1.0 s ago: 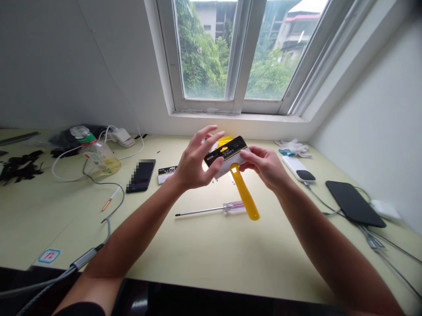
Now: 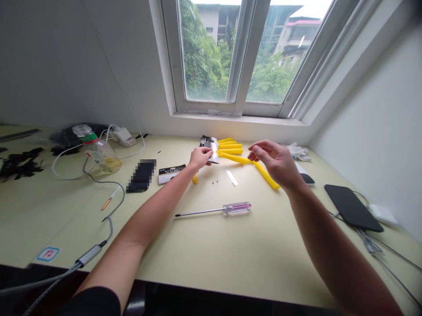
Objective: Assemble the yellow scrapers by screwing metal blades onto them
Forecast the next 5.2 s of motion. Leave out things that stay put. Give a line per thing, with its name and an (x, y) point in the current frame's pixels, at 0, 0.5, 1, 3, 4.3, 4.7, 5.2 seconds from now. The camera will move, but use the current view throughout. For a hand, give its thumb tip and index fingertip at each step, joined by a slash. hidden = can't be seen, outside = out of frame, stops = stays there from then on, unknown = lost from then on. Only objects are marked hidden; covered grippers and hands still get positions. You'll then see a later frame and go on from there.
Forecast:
yellow scraper handle: (266, 175) (266, 175) (260, 164) (202, 154) (219, 173) (219, 174) (219, 177)
metal scraper blade: (232, 177) (232, 177) (232, 177) (227, 174) (243, 153) (240, 155) (240, 157)
left hand: (213, 153)/(212, 152) (210, 159)/(209, 153) (208, 158)/(206, 152) (217, 146)/(215, 148) (233, 169)/(229, 172) (233, 170)/(231, 172) (232, 175)/(232, 173)
right hand: (251, 147)/(249, 150) (230, 171)/(233, 161) (251, 168)/(254, 161) (231, 178)/(228, 173) (241, 151)/(244, 155) (238, 154)/(240, 158) (238, 156)/(239, 161)

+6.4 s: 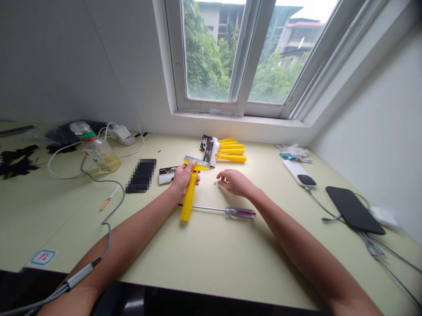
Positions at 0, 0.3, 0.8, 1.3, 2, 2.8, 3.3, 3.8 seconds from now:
yellow scraper handle: (191, 190) (188, 188) (188, 190) (192, 192) (203, 210) stops
metal scraper blade: (196, 162) (194, 158) (195, 159) (199, 160) (220, 182) stops
yellow plastic clamp plate: (198, 179) (198, 179) (205, 169) (212, 160) (239, 166) (250, 173) (256, 180) (247, 171)
left hand: (197, 158)/(195, 166) (193, 155)/(192, 164) (195, 155)/(195, 165) (200, 158)/(198, 167) (219, 177)/(218, 185) (215, 183)/(215, 183) (222, 193)/(222, 186) (219, 179)/(218, 185)
right hand: (219, 182)/(217, 181) (200, 180)/(198, 174) (200, 179)/(196, 181) (219, 166)/(214, 164) (237, 165)/(239, 168) (245, 173)/(238, 162) (251, 170)/(251, 168) (251, 171)/(246, 169)

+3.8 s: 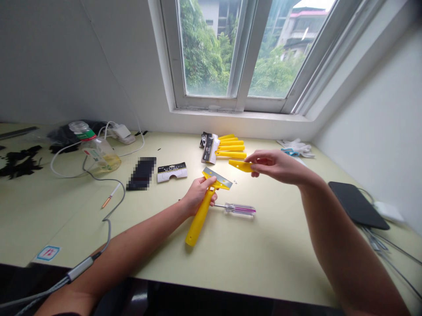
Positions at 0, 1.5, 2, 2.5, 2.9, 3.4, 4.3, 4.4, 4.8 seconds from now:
yellow scraper handle: (204, 209) (204, 213) (203, 208) (200, 208) (203, 212) (201, 223) (219, 190) stops
metal scraper blade: (218, 177) (216, 174) (217, 173) (212, 173) (217, 177) (222, 181) (232, 189) stops
yellow plastic clamp plate: (241, 166) (220, 183) (215, 178) (211, 178) (216, 181) (217, 187) (228, 188) stops
small metal nut: (234, 180) (234, 180) (234, 180) (233, 181) (230, 173) (215, 184) hidden hidden hidden
left hand: (218, 176)/(217, 182) (223, 179)/(218, 185) (221, 179)/(215, 182) (217, 179)/(211, 181) (220, 182)/(216, 185) (226, 189)/(220, 190) (221, 195)/(225, 176) (220, 197)/(230, 188) (215, 194)/(225, 189)
right hand: (250, 167)/(245, 166) (223, 178)/(223, 181) (231, 170)/(229, 174) (236, 182)/(234, 184) (232, 174)/(230, 173) (217, 183)/(216, 186) (219, 178)/(223, 178) stops

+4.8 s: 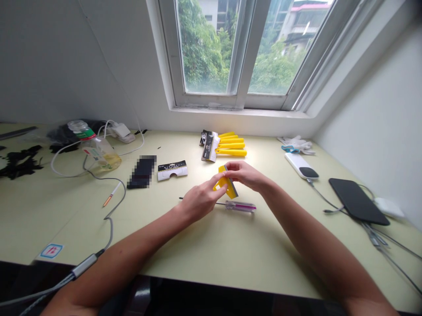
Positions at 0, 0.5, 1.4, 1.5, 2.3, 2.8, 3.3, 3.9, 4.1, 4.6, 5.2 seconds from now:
yellow scraper handle: (220, 185) (219, 185) (193, 184) (193, 187) (197, 195) (193, 191) (190, 186) (192, 189) stops
metal scraper blade: (233, 184) (231, 183) (204, 152) (205, 155) (210, 161) (201, 161) (194, 156) (198, 159) stops
yellow plastic clamp plate: (228, 183) (227, 182) (203, 157) (204, 160) (209, 166) (200, 165) (193, 161) (197, 164) stops
screwdriver with clear purple handle: (226, 205) (226, 205) (226, 205) (226, 205) (226, 205) (226, 205) (232, 198) (256, 154) (252, 155) (250, 158) (241, 157)
small metal screw: hidden hidden (220, 177) (219, 172) (217, 170) (209, 165) (202, 161) (206, 164) stops
left hand: (215, 192)/(225, 187) (214, 191)/(224, 187) (206, 168)/(206, 158) (207, 168)/(205, 159) (214, 176)/(209, 165) (205, 172)/(199, 163) (199, 168)/(191, 161) (202, 171)/(195, 164) stops
right hand: (222, 174)/(224, 175) (222, 172)/(223, 173) (222, 176)/(220, 179) (222, 173)/(219, 176) (219, 170)/(222, 166) (224, 177)/(225, 170) (248, 201)/(248, 199) (275, 143)/(277, 149) (271, 145)/(273, 150) (268, 154)/(270, 155) (261, 156)/(257, 149)

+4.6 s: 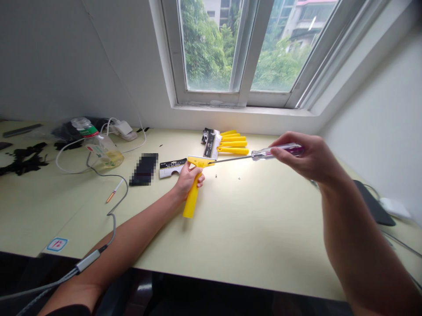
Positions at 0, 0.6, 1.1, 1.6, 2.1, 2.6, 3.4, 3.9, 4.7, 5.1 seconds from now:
screwdriver with clear purple handle: (253, 155) (243, 154) (248, 153) (243, 152) (248, 153) (248, 155) (243, 152) (244, 154) (247, 157) (253, 152)
right hand: (271, 152)/(273, 153) (264, 153)/(260, 147) (266, 142)/(272, 143) (267, 154)/(260, 147) (272, 152)/(266, 143) (272, 150)/(271, 150) (262, 146)/(264, 132) (263, 147)/(268, 134) (268, 151)/(274, 142) (278, 150)/(282, 124)

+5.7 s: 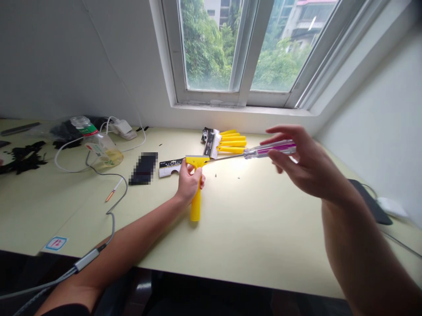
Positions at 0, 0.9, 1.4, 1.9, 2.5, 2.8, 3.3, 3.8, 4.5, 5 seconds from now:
yellow scraper handle: (196, 190) (196, 189) (197, 190) (194, 187) (195, 188) (195, 189) (202, 188) (203, 186) (205, 193) (206, 195)
metal scraper blade: (198, 156) (197, 157) (202, 157) (195, 157) (197, 157) (198, 157) (209, 156) (211, 157) (212, 158) (216, 160)
yellow plastic clamp plate: (197, 161) (197, 161) (202, 161) (194, 160) (196, 162) (198, 161) (209, 160) (208, 159) (211, 163) (215, 165)
screwdriver with clear purple handle: (245, 154) (245, 150) (254, 148) (268, 147) (264, 173) stops
small metal nut: (238, 177) (238, 177) (238, 177) (238, 177) (238, 177) (238, 177) (241, 175) (242, 164) (227, 166) hidden
left hand: (205, 168)/(198, 163) (204, 168)/(196, 163) (209, 167)/(202, 164) (200, 164)/(194, 162) (204, 166)/(198, 166) (205, 167)/(199, 166) (200, 159)/(206, 162) (207, 163)/(206, 157) (217, 169)/(213, 165) (219, 173)/(218, 169)
right hand: (270, 151)/(267, 130) (262, 147)/(265, 130) (273, 133)/(276, 137) (287, 133)/(292, 136) (262, 167)/(261, 166) (240, 177)/(237, 177) (242, 177)/(241, 179) (242, 167)/(236, 168) (226, 166)/(225, 168) (220, 171)/(220, 161)

